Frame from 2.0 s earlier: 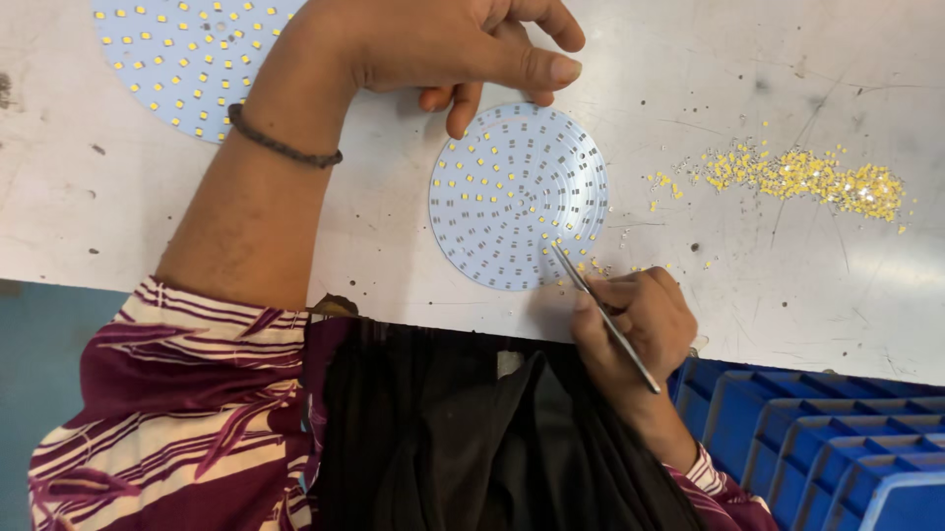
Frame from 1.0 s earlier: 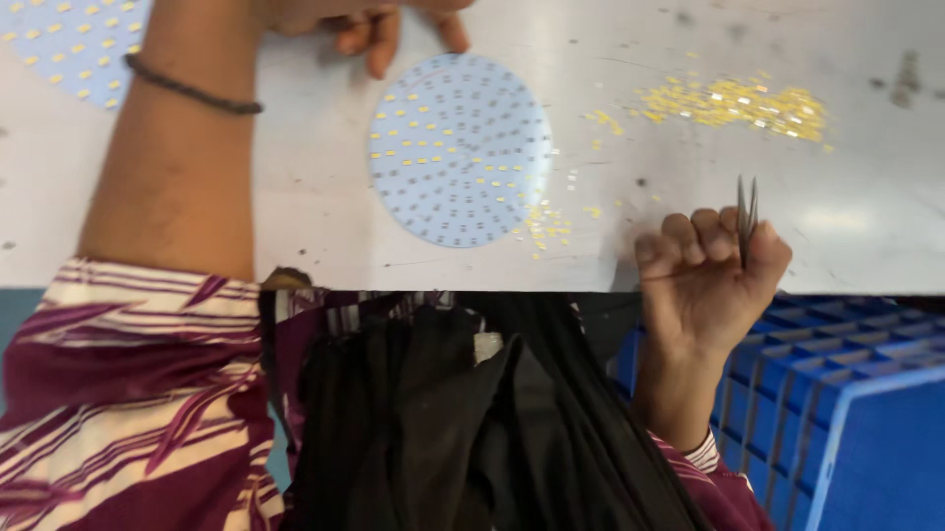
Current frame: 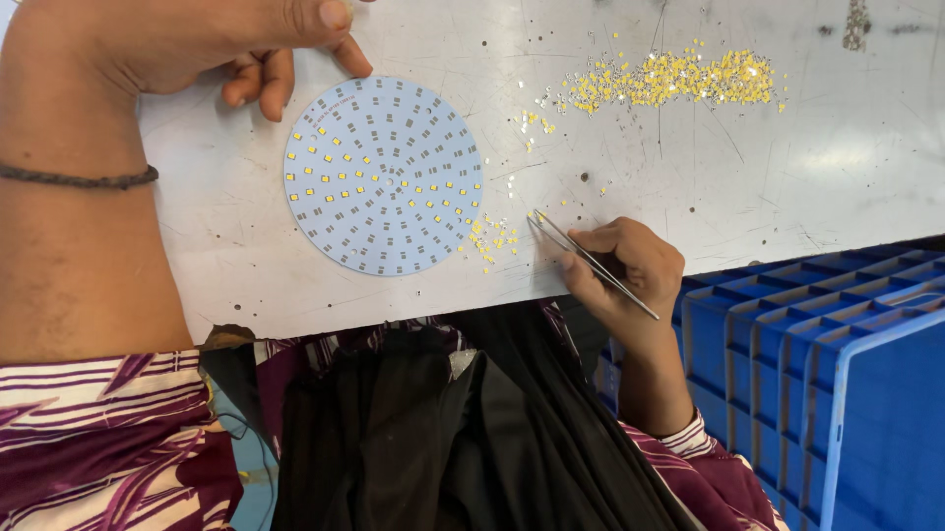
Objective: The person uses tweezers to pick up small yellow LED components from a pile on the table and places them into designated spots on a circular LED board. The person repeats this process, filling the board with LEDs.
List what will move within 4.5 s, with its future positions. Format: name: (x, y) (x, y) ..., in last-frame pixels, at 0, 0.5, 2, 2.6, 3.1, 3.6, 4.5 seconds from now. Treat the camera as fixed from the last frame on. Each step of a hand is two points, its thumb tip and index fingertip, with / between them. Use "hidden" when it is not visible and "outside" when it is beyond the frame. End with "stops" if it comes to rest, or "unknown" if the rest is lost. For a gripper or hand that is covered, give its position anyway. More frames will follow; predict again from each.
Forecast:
metal tweezers: (595, 265) (570, 284) (616, 272) (611, 274) (611, 279) (618, 285) (532, 297)
left hand: (354, 18)/(336, 46) (351, 17)/(346, 54) (332, 40)/(356, 9) (305, 40)/(339, 19) (309, 45)/(341, 19) (339, 20)/(355, 14) (366, 43)/(353, 67)
right hand: (563, 249)/(583, 244) (534, 262)/(552, 258) (587, 254)/(608, 251) (580, 257)/(603, 254) (578, 261)/(600, 258) (582, 262)/(599, 263) (502, 283)/(524, 275)

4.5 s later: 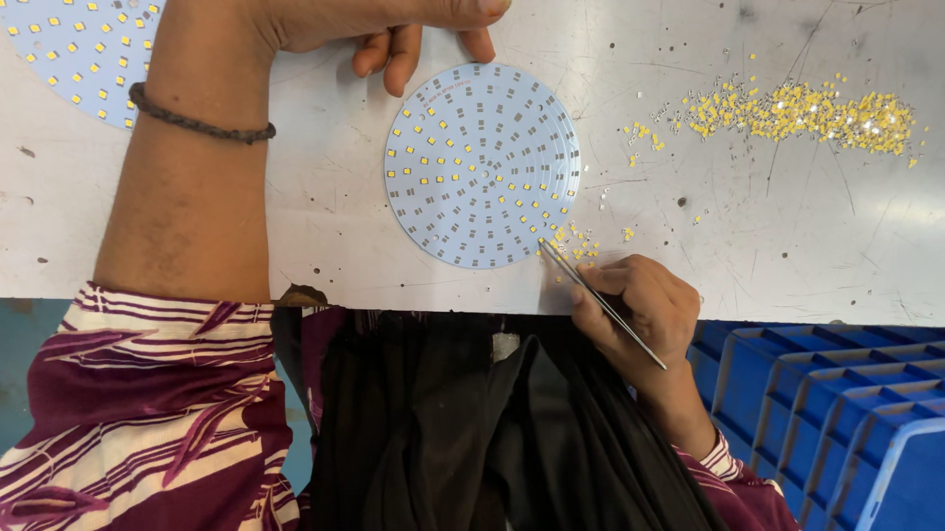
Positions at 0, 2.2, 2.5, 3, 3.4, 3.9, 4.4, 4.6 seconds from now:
metal tweezers: (602, 304) (580, 316) (663, 306) (651, 298) (610, 317) (571, 302) (583, 306) (580, 305)
left hand: (498, 26)/(468, 49) outside/(462, 21) outside/(456, 20) outside/(456, 22) outside/(471, 29) outside/(486, 33) outside/(502, 36) outside/(498, 40)
right hand: (572, 285)/(597, 280) (558, 293)/(581, 293) (627, 276)/(651, 278) (616, 273)/(644, 273) (582, 283)/(603, 284) (544, 273)/(570, 278) (557, 283)/(583, 285) (558, 280)/(579, 282)

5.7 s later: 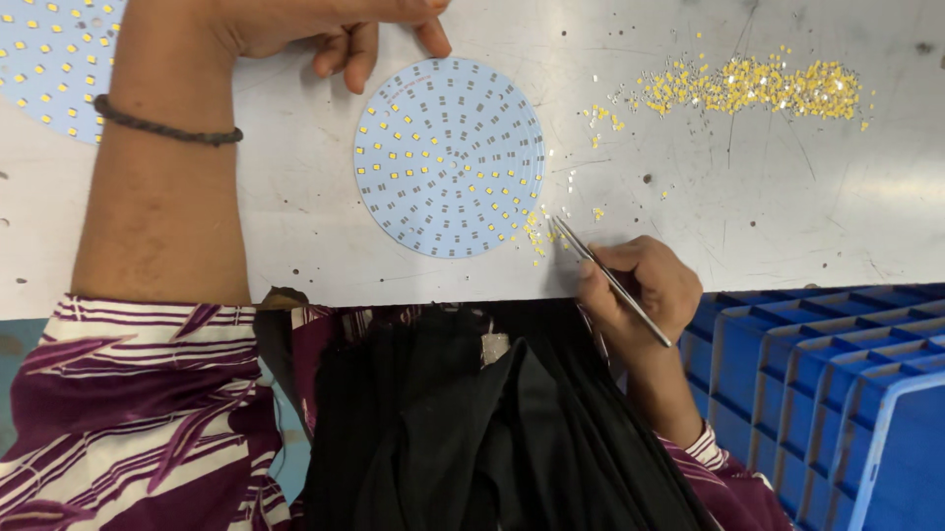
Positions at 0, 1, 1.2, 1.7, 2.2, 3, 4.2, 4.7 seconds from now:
metal tweezers: (611, 282) (610, 278) (613, 280) (609, 285) (541, 289) (631, 280) (553, 293) (585, 309)
left hand: (443, 9)/(434, 43) (482, 13)/(460, 45) (482, 15)/(458, 49) (477, 19)/(460, 55) (482, 19)/(452, 36) (499, 6)/outside (512, 10)/(475, 45) (513, 12)/(481, 34)
right hand: (574, 261)/(596, 263) (580, 260)/(604, 259) (579, 257)/(605, 260) (580, 263)/(601, 264) (513, 262)/(538, 266) (598, 264)/(626, 259) (527, 272)/(550, 271) (559, 281)/(578, 282)

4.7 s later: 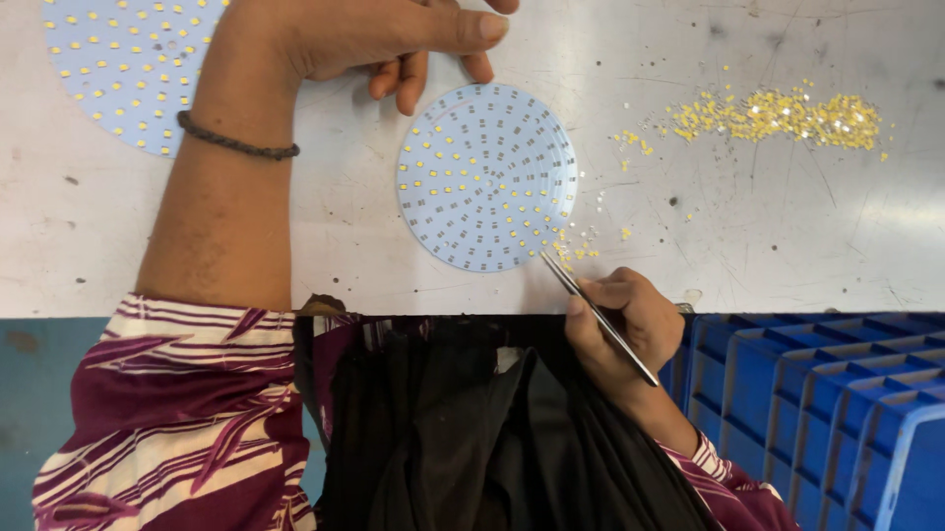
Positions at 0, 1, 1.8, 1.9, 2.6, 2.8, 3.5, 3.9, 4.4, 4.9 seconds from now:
metal tweezers: (600, 319) (664, 315) (602, 298) (575, 250) (628, 219) (631, 196) (816, 126) (648, 247) (658, 245) (710, 249)
left hand: (530, 35)/(498, 55) outside outside outside outside outside (775, 64)/(731, 54) outside (208, 121)/outside outside
right hand: (573, 291)/(592, 292) (656, 295)/(645, 315) (587, 283)/(581, 281) (570, 225)/(576, 241) (619, 194)/(610, 211) (627, 161)/(613, 194) (854, 113)/(840, 77) (697, 234)/(633, 168) (693, 236)/(628, 159) (740, 260)/(689, 171)

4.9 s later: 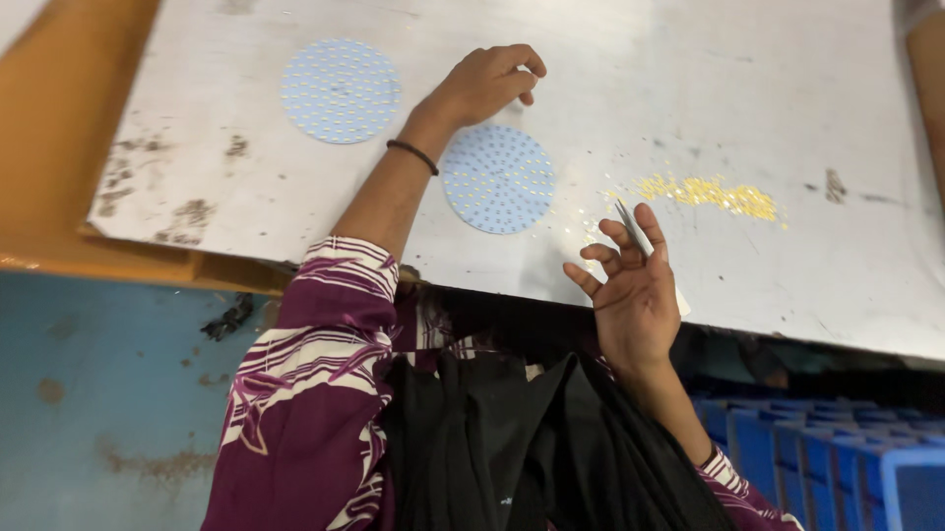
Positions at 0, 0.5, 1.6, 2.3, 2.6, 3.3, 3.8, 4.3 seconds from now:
metal tweezers: (650, 255) (623, 300) (610, 310) (613, 322) (555, 328) (530, 317) (593, 322) (591, 322)
partly filled round LED board: (498, 178) (513, 189) (481, 248) stops
left hand: (534, 81)/(541, 75) (547, 129)/(550, 136) (542, 178)/(543, 174) (539, 178)/(541, 174) (541, 179)/(541, 180) (533, 177)/(532, 176) (530, 183)/(534, 179) (531, 185)/(535, 178)
right hand: (663, 255)/(634, 217) (604, 297)/(609, 285) (592, 299)/(610, 297) (589, 308)/(603, 310) (536, 317)/(547, 316) (516, 306)/(531, 305) (577, 308)/(592, 309) (572, 307)/(584, 308)

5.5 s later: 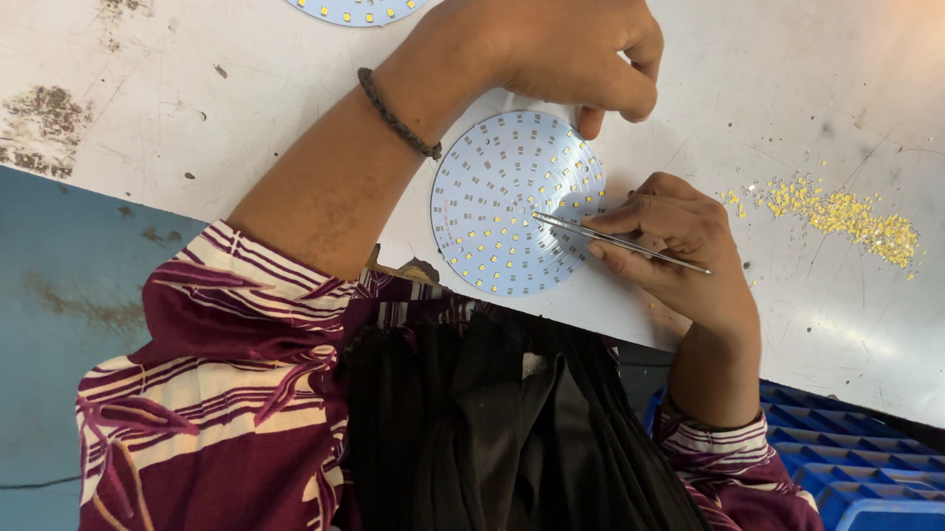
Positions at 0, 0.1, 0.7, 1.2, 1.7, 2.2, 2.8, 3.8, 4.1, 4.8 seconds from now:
metal tweezers: (622, 243) (623, 241) (702, 317) (683, 326) (682, 320) (683, 317) (577, 276) (714, 293) stops
left hand: (622, 107)/(623, 95) (622, 107)/(623, 96) (592, 109)/(606, 91) (579, 119)/(593, 89) (574, 116)/(588, 89) (577, 114)/(592, 87) (625, 109)/(624, 98) (608, 116)/(620, 97) (598, 122)/(614, 97) (595, 117)/(612, 90)
right hand: (597, 250)/(602, 225) (608, 247)/(617, 226) (690, 299)/(699, 306) (664, 297)/(684, 309) (659, 296)/(682, 302) (659, 296)/(682, 299) (554, 258)/(575, 258) (691, 265)/(706, 272) (703, 278)/(717, 286) (702, 272)/(718, 281)

